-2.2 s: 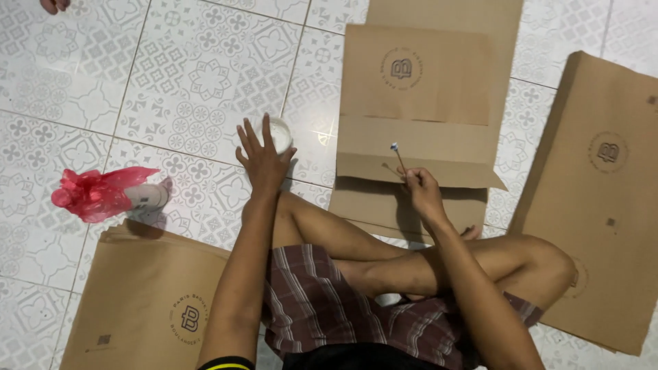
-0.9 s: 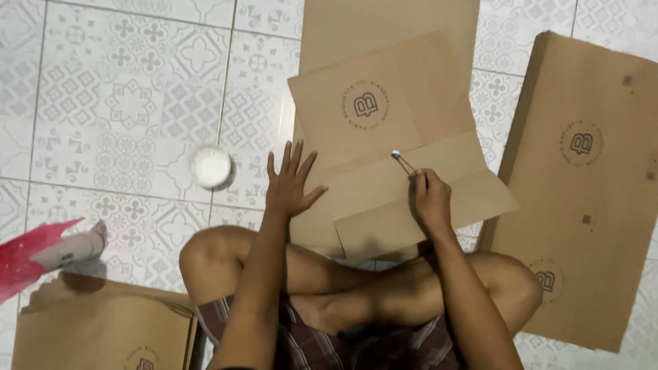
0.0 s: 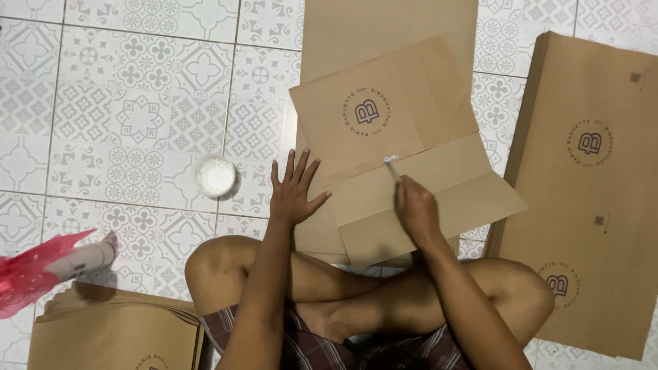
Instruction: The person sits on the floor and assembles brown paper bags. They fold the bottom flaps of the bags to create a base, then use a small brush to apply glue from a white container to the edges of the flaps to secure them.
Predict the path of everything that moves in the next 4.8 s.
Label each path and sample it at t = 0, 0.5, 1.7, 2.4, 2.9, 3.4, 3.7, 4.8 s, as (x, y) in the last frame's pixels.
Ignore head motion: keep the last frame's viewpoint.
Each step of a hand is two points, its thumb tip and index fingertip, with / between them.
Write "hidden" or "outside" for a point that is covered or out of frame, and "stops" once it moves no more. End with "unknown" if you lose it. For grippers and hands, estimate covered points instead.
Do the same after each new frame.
small glue brush: (395, 172) (397, 172) (394, 172) (381, 177) (396, 171) (405, 168) (400, 167) (363, 180)
right hand: (402, 184)/(400, 189) (406, 181)/(403, 190) (402, 180)/(401, 189) (388, 190)/(388, 194) (403, 180)/(404, 190) (411, 178)/(410, 189) (405, 179)/(403, 187) (369, 192)/(369, 192)

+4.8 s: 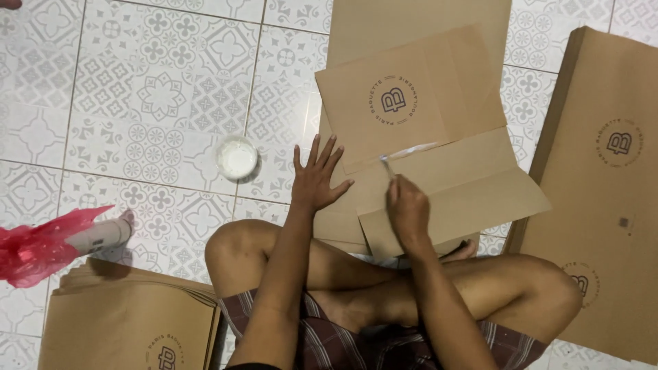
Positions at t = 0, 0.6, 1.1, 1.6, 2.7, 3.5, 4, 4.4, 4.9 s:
small glue brush: (390, 170) (369, 175) (421, 161) (420, 157) (418, 161) (488, 141) (480, 141) (482, 142) (463, 144)
right hand: (395, 182)/(395, 182) (375, 189)/(376, 187) (429, 171)/(425, 181) (429, 166)/(426, 171) (425, 173)/(427, 177) (498, 151)/(497, 153) (486, 152)/(486, 158) (490, 155)/(488, 163) (470, 157)/(470, 163)

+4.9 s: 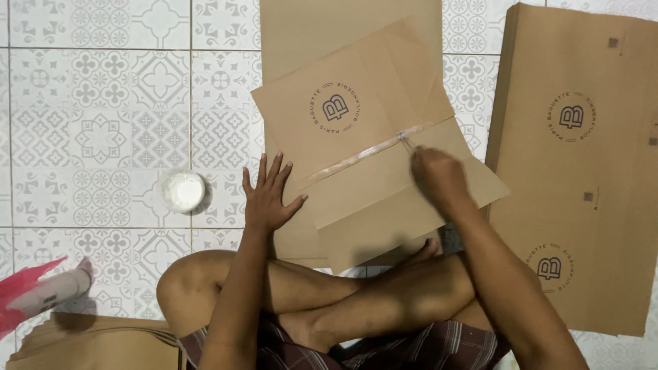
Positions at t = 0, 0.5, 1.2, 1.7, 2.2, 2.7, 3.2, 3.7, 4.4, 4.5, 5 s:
small glue brush: (409, 144) (432, 135) (448, 127) (445, 128) (448, 125) (433, 133) (345, 174) (309, 191) (305, 188) (307, 187) (315, 187)
right hand: (418, 156)/(420, 162) (439, 144)/(442, 149) (457, 136)/(457, 144) (457, 136)/(456, 137) (459, 135)/(459, 133) (441, 143)/(442, 143) (353, 186)/(355, 183) (317, 203)/(318, 199) (314, 198)/(315, 194) (317, 198)/(317, 194) (323, 198)/(326, 194)

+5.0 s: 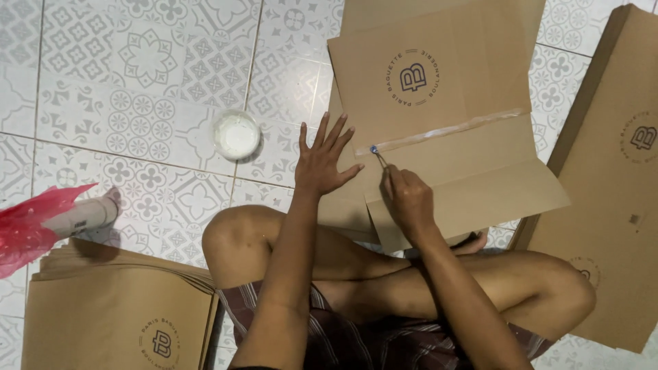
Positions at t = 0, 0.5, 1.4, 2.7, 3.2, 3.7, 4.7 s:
small glue brush: (381, 159) (375, 160) (438, 145) (455, 143) (437, 148) (491, 134) (523, 123)
right hand: (388, 173)/(391, 169) (382, 176)/(383, 173) (440, 161)/(440, 159) (461, 156)/(460, 154) (444, 158)/(445, 155) (500, 144)/(501, 139) (534, 133)/(532, 131)

